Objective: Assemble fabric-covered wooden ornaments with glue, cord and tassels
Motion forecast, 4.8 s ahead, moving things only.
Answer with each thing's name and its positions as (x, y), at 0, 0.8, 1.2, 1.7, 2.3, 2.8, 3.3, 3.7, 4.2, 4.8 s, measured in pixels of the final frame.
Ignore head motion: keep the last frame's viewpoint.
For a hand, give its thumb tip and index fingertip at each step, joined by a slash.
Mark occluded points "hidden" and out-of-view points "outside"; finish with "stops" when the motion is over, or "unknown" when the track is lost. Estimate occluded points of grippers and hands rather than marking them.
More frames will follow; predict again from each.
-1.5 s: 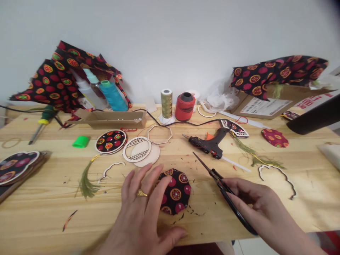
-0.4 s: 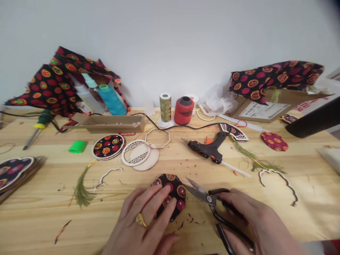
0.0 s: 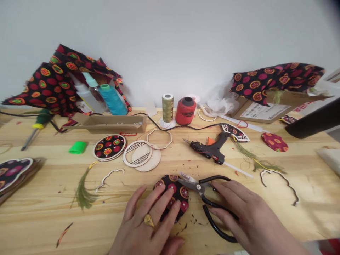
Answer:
black-handled scissors: (208, 197) (205, 192) (206, 193) (207, 193) (207, 193) (207, 193) (210, 196) (207, 193) stops
left hand: (172, 225)/(180, 206) (168, 219)/(178, 199) (169, 218)/(177, 200) (173, 220)/(177, 199) (170, 219)/(178, 200) (180, 227)/(179, 200) (180, 226)/(178, 200) (181, 225)/(179, 199) (181, 225)/(179, 200) (172, 218)/(179, 200)
right hand: (218, 201)/(209, 186) (215, 200)/(208, 185) (214, 203)/(209, 187) (218, 202)/(213, 193) (220, 200)/(211, 191) (225, 201)/(213, 195) (222, 204)/(212, 193) (215, 197)/(213, 194) (211, 193)/(211, 190) (211, 199)/(211, 194)

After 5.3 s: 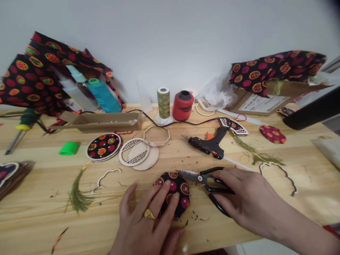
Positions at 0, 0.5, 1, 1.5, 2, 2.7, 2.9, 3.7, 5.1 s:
black-handled scissors: (209, 184) (208, 187) (209, 182) (208, 186) (208, 184) (207, 186) (207, 184) (207, 184) (212, 191)
left hand: (171, 216)/(178, 197) (171, 216)/(178, 198) (171, 217)/(179, 197) (172, 217)/(179, 198) (180, 222)/(179, 197) (173, 218)/(179, 196) (178, 220)/(179, 197) (178, 219)/(178, 196) (171, 216)/(178, 196)
right hand: (219, 189)/(216, 187) (217, 191)/(217, 193) (218, 190)/(221, 193) (216, 190)/(217, 190) (213, 189)/(218, 192) (216, 189)/(217, 188) (214, 189)/(216, 188) (209, 186)/(215, 185) (220, 197)/(217, 188)

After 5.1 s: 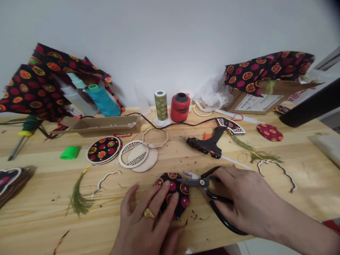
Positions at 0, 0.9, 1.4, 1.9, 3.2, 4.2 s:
black-handled scissors: (211, 190) (209, 188) (207, 185) (207, 187) (224, 180) (224, 180)
right hand: (219, 196)/(216, 187) (213, 196)/(212, 183) (212, 192)/(211, 179) (220, 187)/(216, 189) (178, 175)/(176, 182) unknown

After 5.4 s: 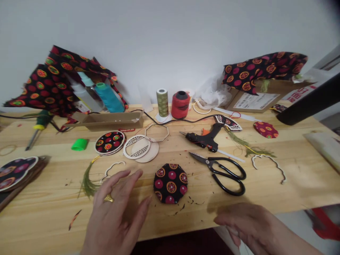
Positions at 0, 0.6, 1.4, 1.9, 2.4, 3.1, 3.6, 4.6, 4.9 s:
black-handled scissors: (219, 170) (219, 167) (227, 172) (232, 166) stops
black fabric-covered octagon: (171, 183) (171, 183) (175, 177) (176, 175) stops
octagonal wooden frame: (157, 132) (157, 132) (157, 132) (157, 132) (157, 131) (177, 178) (176, 175) stops
left hand: (144, 197)/(141, 172) (163, 197)/(154, 164) (164, 188)/(156, 157) (153, 152)/(157, 145) (156, 138)/(159, 144) (158, 197)/(176, 190) (158, 190)/(175, 187) (169, 192)/(155, 156) (169, 191)/(157, 156)

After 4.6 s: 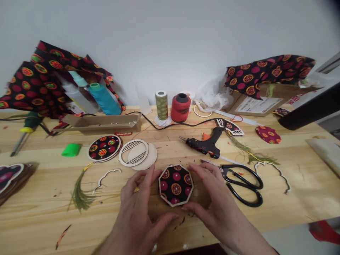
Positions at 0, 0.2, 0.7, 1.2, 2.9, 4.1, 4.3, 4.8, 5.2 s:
black-handled scissors: (235, 179) (235, 179) (235, 179) (235, 179) (275, 157) stops
right hand: (188, 199)/(188, 167) (189, 199)/(189, 167) (188, 200)/(189, 168) (199, 197)/(200, 166) (273, 161)/(269, 158) (186, 200)/(185, 166) (186, 198)/(185, 166) (189, 195)/(184, 165) (189, 195)/(180, 165)

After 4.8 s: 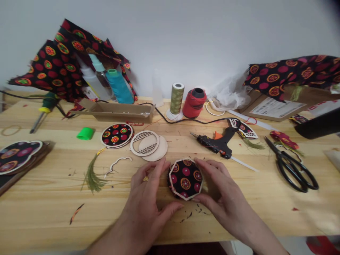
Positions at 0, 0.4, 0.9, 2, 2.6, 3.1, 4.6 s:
right hand: (198, 191)/(196, 161) (199, 190)/(192, 160) (197, 198)/(200, 159) (200, 190)/(200, 155) (197, 192)/(199, 158) (196, 196)/(198, 160) (197, 193)/(195, 163)

